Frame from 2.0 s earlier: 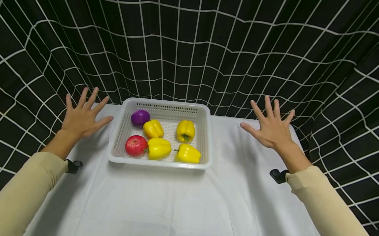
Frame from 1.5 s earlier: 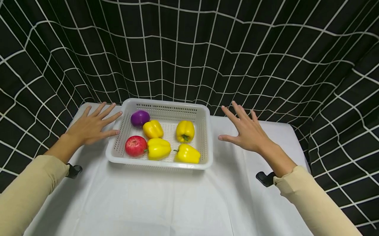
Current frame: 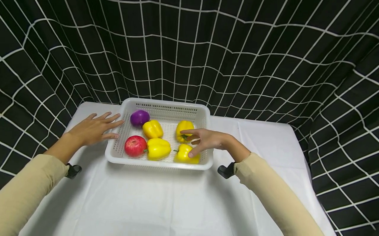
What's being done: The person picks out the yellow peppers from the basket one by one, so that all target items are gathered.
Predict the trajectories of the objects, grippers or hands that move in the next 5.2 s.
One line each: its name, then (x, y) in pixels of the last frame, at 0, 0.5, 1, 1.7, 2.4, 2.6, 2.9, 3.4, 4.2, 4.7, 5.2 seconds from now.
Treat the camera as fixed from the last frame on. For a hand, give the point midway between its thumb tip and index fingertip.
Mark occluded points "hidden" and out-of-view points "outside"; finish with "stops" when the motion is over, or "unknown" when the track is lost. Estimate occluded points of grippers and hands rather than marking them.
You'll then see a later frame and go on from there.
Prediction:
yellow bell pepper: (188, 155) (188, 155) (185, 154) (186, 153) (193, 137) (197, 130) (206, 119) (226, 116) (255, 136) (260, 142) (258, 137)
right hand: (193, 142) (189, 144) (189, 146) (188, 146) (196, 132) (202, 125) (212, 115) (231, 112) (258, 129) (263, 134) (265, 134)

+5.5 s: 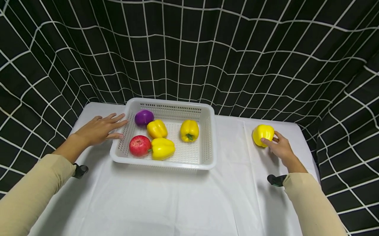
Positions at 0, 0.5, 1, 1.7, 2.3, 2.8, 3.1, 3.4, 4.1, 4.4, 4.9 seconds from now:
right hand: (270, 133) (270, 127) (256, 109) (220, 103) (204, 111) (200, 116) (198, 119) (197, 121) (195, 124) stops

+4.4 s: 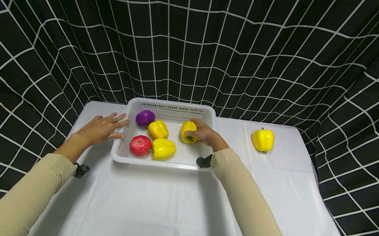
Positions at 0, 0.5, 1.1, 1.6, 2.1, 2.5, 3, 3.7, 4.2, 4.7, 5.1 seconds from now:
yellow bell pepper: (189, 132) (189, 132) (194, 129) (200, 127) (214, 116) (231, 114) (241, 129) (239, 138) stops
right hand: (196, 126) (194, 126) (199, 123) (204, 122) (218, 113) (235, 109) (244, 122) (243, 130) (245, 128) (241, 117) (225, 113)

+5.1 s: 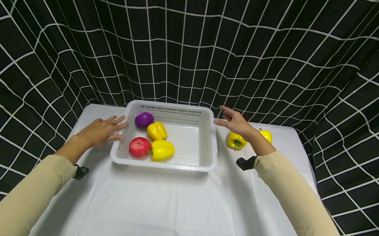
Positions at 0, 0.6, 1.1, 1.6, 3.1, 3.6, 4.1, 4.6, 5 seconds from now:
yellow bell pepper: (163, 151) (163, 151) (163, 151) (163, 151) (163, 151) (170, 144) (192, 138) (221, 133) (241, 134)
right hand: (223, 114) (202, 118) (188, 134) (178, 139) (170, 144) (179, 137) (201, 132) (228, 127) (247, 129)

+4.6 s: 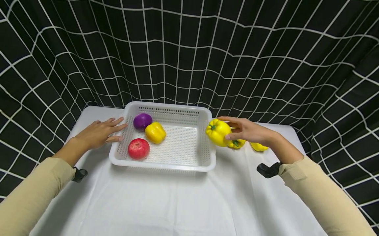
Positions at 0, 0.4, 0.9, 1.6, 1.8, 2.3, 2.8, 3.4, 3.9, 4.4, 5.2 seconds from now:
yellow bell pepper: (219, 132) (238, 134) (255, 144) (262, 161) stops
right hand: (226, 127) (245, 128) (259, 137) (267, 152) (267, 153) (269, 152) (271, 140) (248, 111) (216, 113) (192, 121) (172, 126)

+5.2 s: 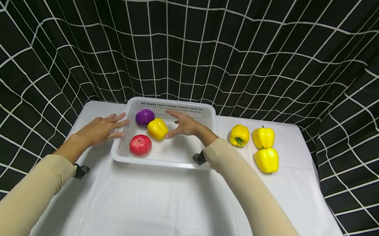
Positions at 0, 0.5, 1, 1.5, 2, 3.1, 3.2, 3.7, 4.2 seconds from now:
yellow bell pepper: (158, 129) (158, 129) (157, 129) (155, 130) (155, 131) (177, 128) (181, 128) (210, 130) (234, 134)
right hand: (175, 123) (170, 127) (168, 127) (170, 127) (169, 128) (189, 126) (193, 126) (221, 128) (242, 131)

